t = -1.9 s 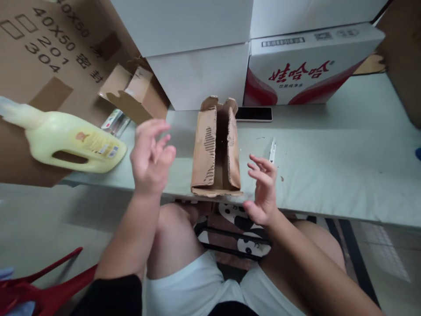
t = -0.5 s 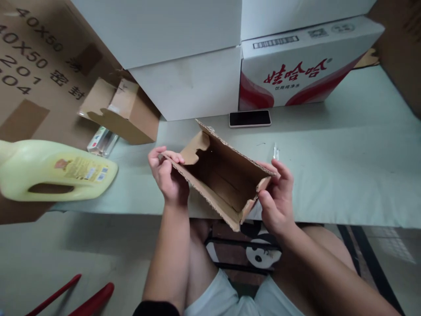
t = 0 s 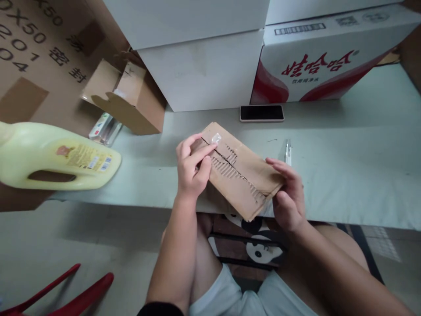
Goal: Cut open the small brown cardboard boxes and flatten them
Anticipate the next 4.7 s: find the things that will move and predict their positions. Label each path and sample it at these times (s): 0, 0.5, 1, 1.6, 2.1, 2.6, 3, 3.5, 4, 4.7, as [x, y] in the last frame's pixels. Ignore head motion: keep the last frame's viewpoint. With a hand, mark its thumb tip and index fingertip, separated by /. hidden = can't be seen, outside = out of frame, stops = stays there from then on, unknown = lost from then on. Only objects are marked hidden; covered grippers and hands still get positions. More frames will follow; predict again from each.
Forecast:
small brown cardboard box: [237, 171] [218, 134] [244, 143] [225, 133] [244, 139] [261, 137] [260, 134] [261, 135] [264, 137] [259, 137]
white utility knife: [288, 153] [288, 153] [288, 153] [286, 159] [273, 156] [305, 158] [343, 196] [329, 201] [334, 201] [359, 221]
left hand: [207, 155]/[215, 146] [177, 147]/[190, 144] [208, 155]/[216, 156] [198, 148]/[206, 145] [216, 153]/[208, 142] [256, 176]/[260, 161] [263, 180]/[267, 164] [268, 184]/[271, 170] [269, 184]/[271, 170] [248, 177]/[246, 159]
right hand: [277, 191]/[268, 169] [262, 198]/[259, 162] [283, 171]/[274, 148] [296, 168]/[284, 154] [285, 174]/[272, 161] [308, 180]/[300, 170] [332, 214]/[338, 208] [311, 207]/[317, 212] [323, 212]/[320, 214] [345, 234]/[344, 236]

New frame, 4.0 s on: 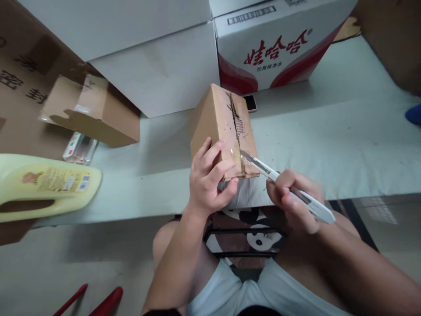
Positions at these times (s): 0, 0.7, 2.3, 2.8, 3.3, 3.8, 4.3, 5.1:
small brown cardboard box: [224, 133] [218, 134] [224, 144] [230, 148] [208, 161] [223, 152] hidden hidden
white utility knife: [289, 187] [308, 204] hidden hidden hidden hidden [251, 163] [251, 163]
left hand: [235, 179]/[235, 165] [214, 175]/[208, 158] [179, 157]/[186, 158] [190, 166]/[192, 165] unknown
right hand: [278, 200]/[283, 201] [295, 219]/[297, 220] [239, 181]/[242, 165] [276, 144]/[270, 156] [271, 152]/[266, 154] [268, 165]/[268, 170] unknown

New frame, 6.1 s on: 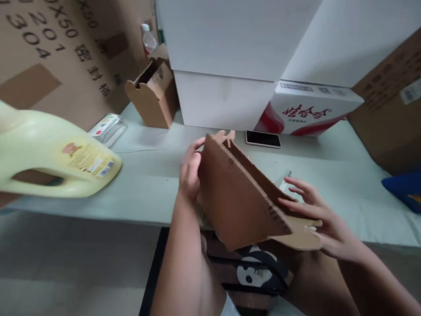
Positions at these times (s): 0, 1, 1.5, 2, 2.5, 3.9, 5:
small brown cardboard box: [250, 195] [232, 157] [253, 149] [264, 163] [238, 178] [244, 168] [244, 170]
white utility knife: [285, 183] [285, 183] [285, 183] [288, 183] [291, 183] [332, 197] [342, 216]
right hand: [296, 225]/[279, 200] [294, 191]/[273, 170] [311, 186]/[296, 178] [308, 180]/[300, 176] [284, 179]/[281, 177] [310, 191]/[305, 187] [310, 198]/[308, 200]

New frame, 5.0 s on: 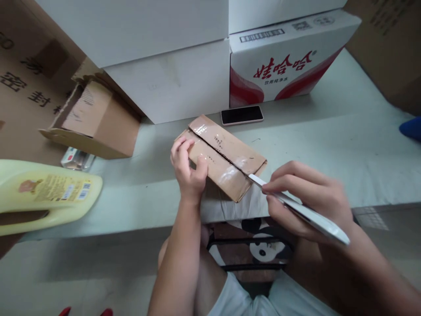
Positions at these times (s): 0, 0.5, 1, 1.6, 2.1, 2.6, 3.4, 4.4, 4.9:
small brown cardboard box: [224, 158] [199, 160] [209, 154] [221, 163] [224, 159] [203, 159] hidden hidden hidden
small brown cardboard box: [95, 121] [95, 121] [95, 121] [95, 121] [95, 121] [95, 121] [95, 121] [95, 121] [131, 149]
white utility knife: [299, 208] [277, 159] [263, 159] stops
left hand: [199, 158]/[195, 143] [167, 159]/[167, 147] [170, 156]/[174, 147] [172, 157]/[193, 162] [182, 163]/[188, 162] [155, 154]/[172, 155] [160, 158]/[166, 157] [96, 187]/[103, 189] [73, 207]/[78, 206]
right hand: [265, 189]/[261, 194] [270, 163]/[263, 158] unknown

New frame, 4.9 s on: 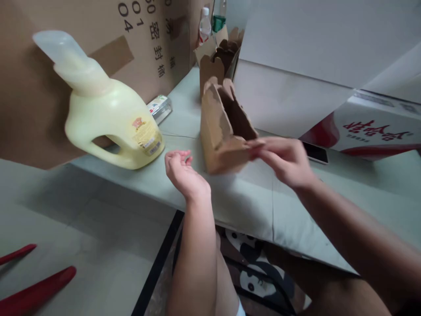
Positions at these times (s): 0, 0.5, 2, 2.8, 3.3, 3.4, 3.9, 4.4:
small brown cardboard box: [225, 130] [290, 208] [301, 157] [269, 180] [277, 166] stops
white utility knife: [321, 196] [321, 196] hidden [325, 195] outside outside outside outside
left hand: [176, 156]/[181, 157] [276, 156]/[266, 138] [295, 168]/[281, 184] [278, 163]/[281, 154] [285, 162]/[283, 151] stops
right hand: [258, 153]/[252, 166] [387, 263]/[377, 270] [378, 222]/[383, 189] [322, 205]/[317, 193] [418, 207]/outside outside [396, 218]/[388, 214] [389, 217]/[375, 209]

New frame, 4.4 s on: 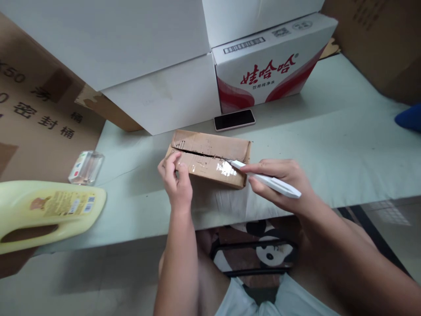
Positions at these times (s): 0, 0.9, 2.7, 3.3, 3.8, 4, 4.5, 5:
small brown cardboard box: [209, 159] [209, 170] [215, 176] [265, 147] [397, 32] hidden hidden hidden
small brown cardboard box: [111, 110] [111, 110] [111, 110] [111, 110] [111, 110] [111, 110] [111, 110] [119, 126]
white utility knife: [266, 179] [251, 163] stops
left hand: [181, 164]/[180, 154] [172, 168]/[177, 165] [162, 164]/[172, 164] [159, 164]/[170, 162] [164, 163]/[173, 166] [156, 162]/[165, 167] [115, 188]/[121, 189] [100, 198]/[105, 198]
right hand: [250, 180]/[240, 177] [259, 178]/[246, 167] [257, 161]/[254, 164] [320, 163]/[309, 165] [397, 80]/[406, 89] [298, 123]/[295, 126] [168, 160]/[164, 155] [115, 147]/[111, 140]

